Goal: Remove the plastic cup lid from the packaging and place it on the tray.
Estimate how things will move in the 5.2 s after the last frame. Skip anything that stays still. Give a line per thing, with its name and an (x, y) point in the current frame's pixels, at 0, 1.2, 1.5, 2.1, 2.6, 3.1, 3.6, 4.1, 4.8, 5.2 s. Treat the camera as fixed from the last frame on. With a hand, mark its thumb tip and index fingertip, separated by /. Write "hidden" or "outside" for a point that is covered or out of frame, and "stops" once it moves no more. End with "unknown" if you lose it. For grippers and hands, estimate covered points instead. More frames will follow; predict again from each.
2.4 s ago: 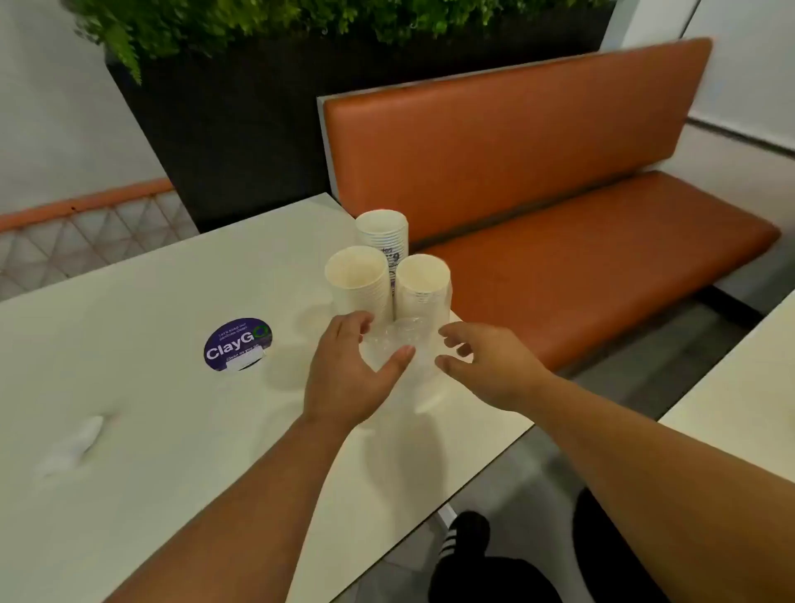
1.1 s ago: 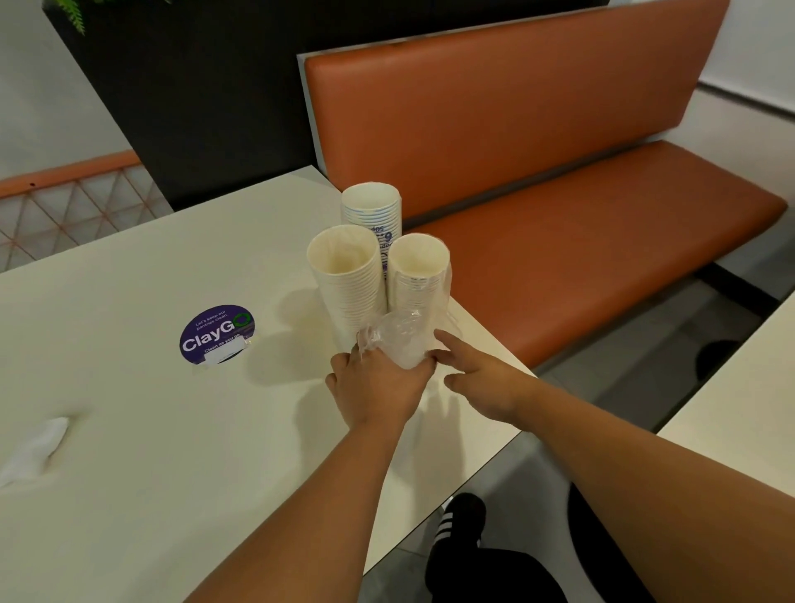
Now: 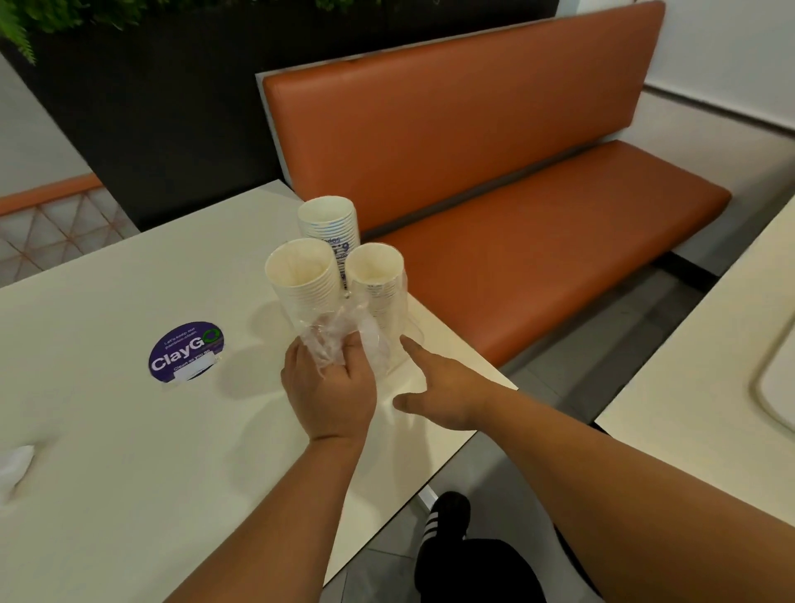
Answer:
stack of translucent plastic lids: (335, 353) (780, 436) (768, 422) stops
clear plastic lid bag: (339, 336) outside (789, 406) stops
sleeve of floral paper cups: (376, 298) (376, 298) (376, 298) (376, 298) (373, 299) (381, 298) (431, 272) outside outside outside
left hand: (348, 322)/(328, 314) outside outside/(744, 375) (521, 349)/(493, 337) (386, 331)/(348, 318) (396, 341)/(357, 322) (467, 312)/(398, 270) outside outside/(778, 478) (777, 529)/(694, 418)
right hand: (392, 397)/(400, 330) (781, 501)/outside outside (580, 432)/(583, 422) (390, 307)/(426, 238) (375, 308)/(388, 252) (416, 281)/(448, 217) outside outside outside

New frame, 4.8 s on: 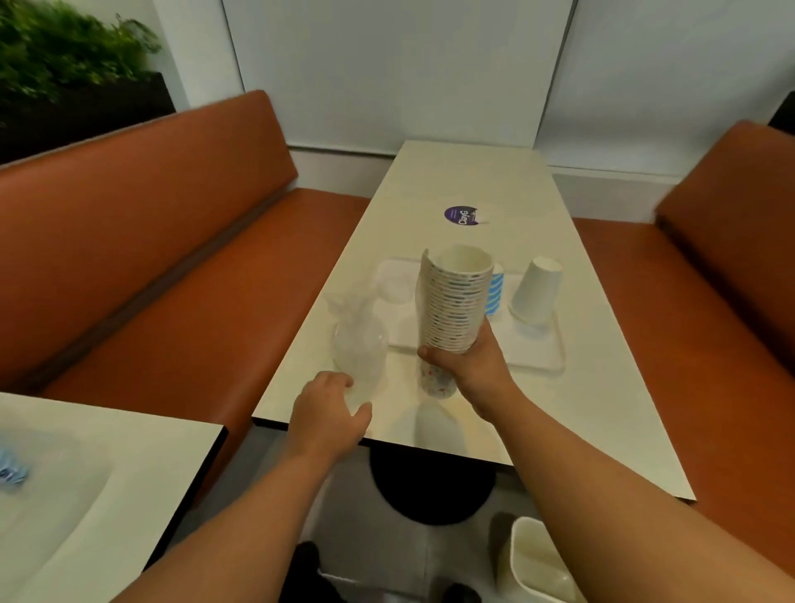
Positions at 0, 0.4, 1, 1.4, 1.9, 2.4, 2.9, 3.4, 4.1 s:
sleeve of floral paper cups: (450, 317) (423, 321) stops
sleeve of plain white paper cups: outside outside outside outside outside outside outside (328, 330) (582, 338)
left hand: (370, 401)/(350, 380) (373, 409)/(322, 370) (345, 419)/(316, 378) (138, 447)/(127, 443) outside outside (8, 448)/outside (336, 404)/(290, 346) (444, 464)/(427, 398)
right hand: (416, 355)/(444, 316) (392, 356)/(428, 317) (412, 411)/(427, 417) (239, 449)/(253, 438) (40, 492)/(59, 439) (27, 506)/(61, 432) outside/(20, 403) (278, 412)/(313, 341) (545, 368)/(591, 343)

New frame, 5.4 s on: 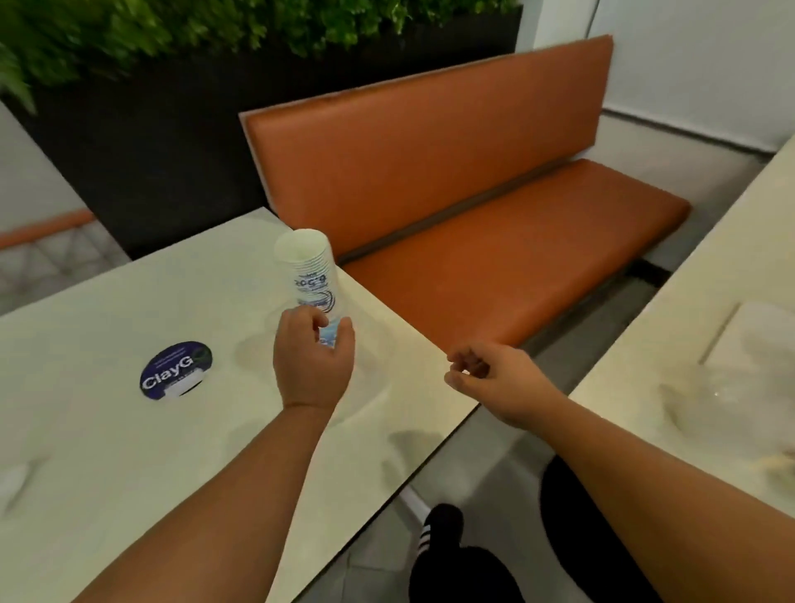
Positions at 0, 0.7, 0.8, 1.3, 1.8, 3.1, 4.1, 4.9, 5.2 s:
stack of translucent plastic lids: (708, 408) (708, 408) (708, 408) (708, 408) (708, 408) (708, 408) (741, 445) outside outside
clear plastic lid bag: (727, 399) (727, 399) (727, 399) (727, 399) (727, 399) (727, 399) (778, 432) outside outside
sleeve of blue wave paper cups: (312, 286) (315, 282) (314, 277) (480, 275) outside outside stops
left hand: (347, 318)/(326, 325) (350, 303)/(299, 286) (348, 301)/(297, 281) (523, 327)/(471, 251) outside (758, 476)/(676, 376) outside/(760, 396) outside outside
right hand: (444, 372)/(448, 361) (374, 360)/(388, 324) (374, 359)/(388, 322) (495, 342)/(515, 282) outside outside outside outside outside

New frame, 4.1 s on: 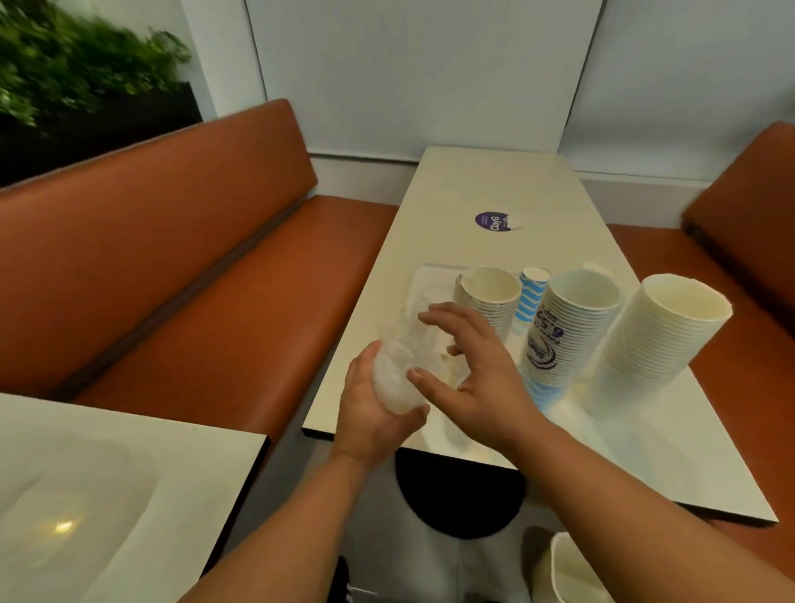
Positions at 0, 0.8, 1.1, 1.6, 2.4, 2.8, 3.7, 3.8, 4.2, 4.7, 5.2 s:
stack of translucent plastic lids: (401, 377) (425, 371) (420, 360) (422, 332) (416, 326) (439, 319) (502, 359) (500, 359) (502, 381) (501, 371) (511, 391)
clear plastic lid bag: (407, 358) (441, 333) (442, 319) (468, 303) (472, 306) (497, 343) (528, 372) (522, 363) (530, 375) (523, 355) (526, 365)
left hand: (434, 404)/(388, 341) (418, 362)/(433, 337) (407, 349)/(422, 326) (405, 327)/(421, 306) (407, 325)/(404, 292) (453, 317)/(412, 269) (526, 288)/(501, 306) (510, 258)/(497, 289) (561, 284)/(544, 285) (495, 276)/(478, 289) (532, 299)/(507, 279)
right hand: (411, 369)/(414, 326) (462, 325)/(462, 262) (508, 266)/(508, 263) (570, 230)/(532, 243) (495, 306)/(469, 294) (489, 353)/(477, 324) (552, 334)/(497, 328) (552, 332)/(500, 324) (549, 347)/(501, 338) (546, 347)/(481, 327) (553, 356)/(489, 345)

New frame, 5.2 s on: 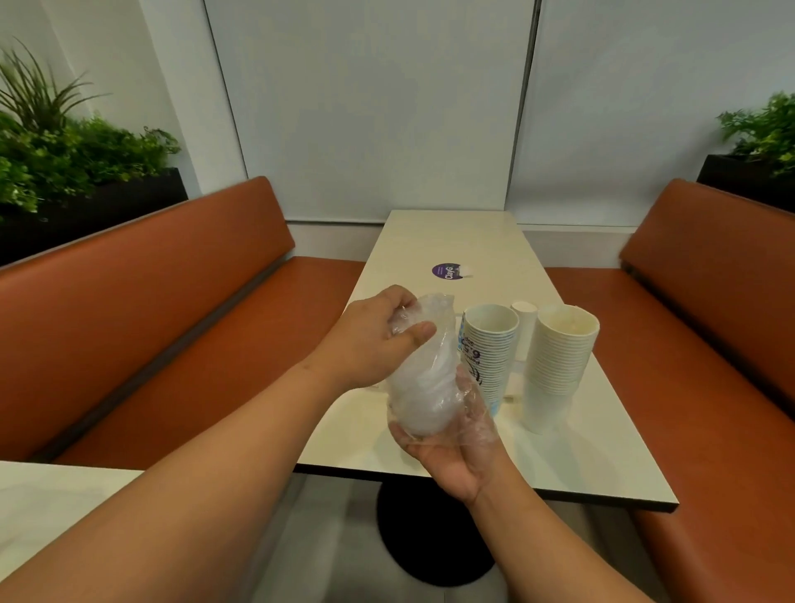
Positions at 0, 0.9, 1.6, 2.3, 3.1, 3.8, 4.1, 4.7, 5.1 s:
stack of translucent plastic lids: (425, 395) (420, 390) (425, 379) (420, 380) (412, 381) (412, 382) (414, 379) (405, 382) (371, 394)
clear plastic lid bag: (431, 373) (425, 358) (425, 350) (423, 343) (418, 331) (412, 306) (402, 283) (318, 257) (280, 330)
left hand: (432, 325)/(418, 313) (428, 323)/(411, 291) (407, 305)/(410, 306) (423, 296)/(420, 282) (405, 316)/(393, 324) (402, 284)/(393, 289) (390, 267)/(378, 278) (299, 259)/(304, 231) (304, 302)/(274, 302)
right hand: (446, 364)/(410, 363) (443, 367)/(404, 362) (449, 353)/(411, 354) (448, 353)/(408, 353) (438, 352)/(397, 360) (437, 359)/(389, 374) (437, 359)/(392, 374) (423, 363)/(383, 379) (387, 373)/(357, 391)

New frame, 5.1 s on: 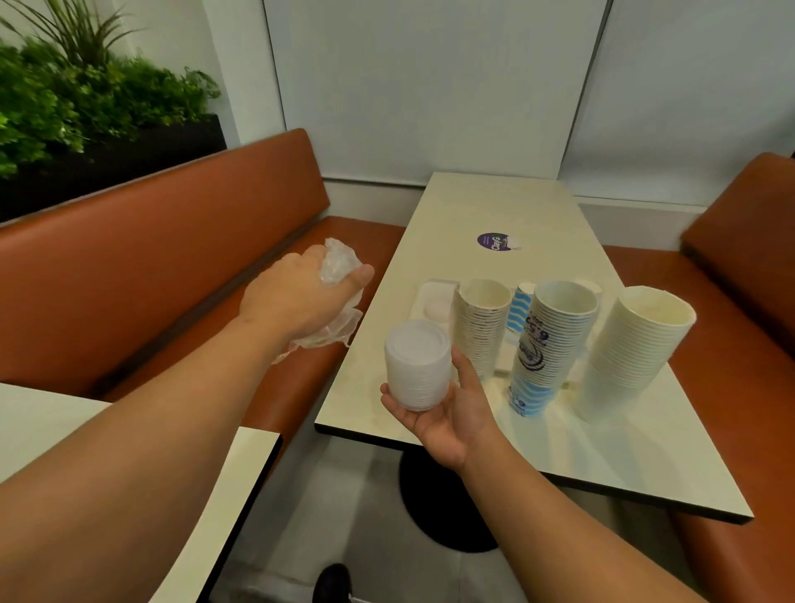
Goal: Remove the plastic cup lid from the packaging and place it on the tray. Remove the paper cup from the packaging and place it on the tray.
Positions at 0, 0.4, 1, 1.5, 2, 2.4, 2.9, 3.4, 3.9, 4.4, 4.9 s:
stack of translucent plastic lids: (417, 366) (399, 372) (404, 371) (415, 370) (421, 366) stops
clear plastic lid bag: (335, 292) (345, 353) (375, 358) (375, 353) (280, 371) (129, 402) outside outside outside outside hidden
left hand: (364, 263)/(328, 261) (385, 345)/(373, 347) (393, 342)/(375, 343) (396, 331)/(372, 330) (331, 349)/(327, 339) (132, 446)/(146, 436) outside outside outside (327, 382)/(324, 364) (508, 329)/(462, 258)
right hand: (444, 348)/(408, 363) (414, 345)/(396, 360) (429, 357)/(412, 378) (425, 368)/(420, 376) (319, 335)/(333, 330) (250, 335)/(248, 347) (158, 504)/(157, 519) (149, 583)/(171, 585) (150, 553)/(174, 531) (346, 424)/(344, 426) (481, 413)/(490, 400)

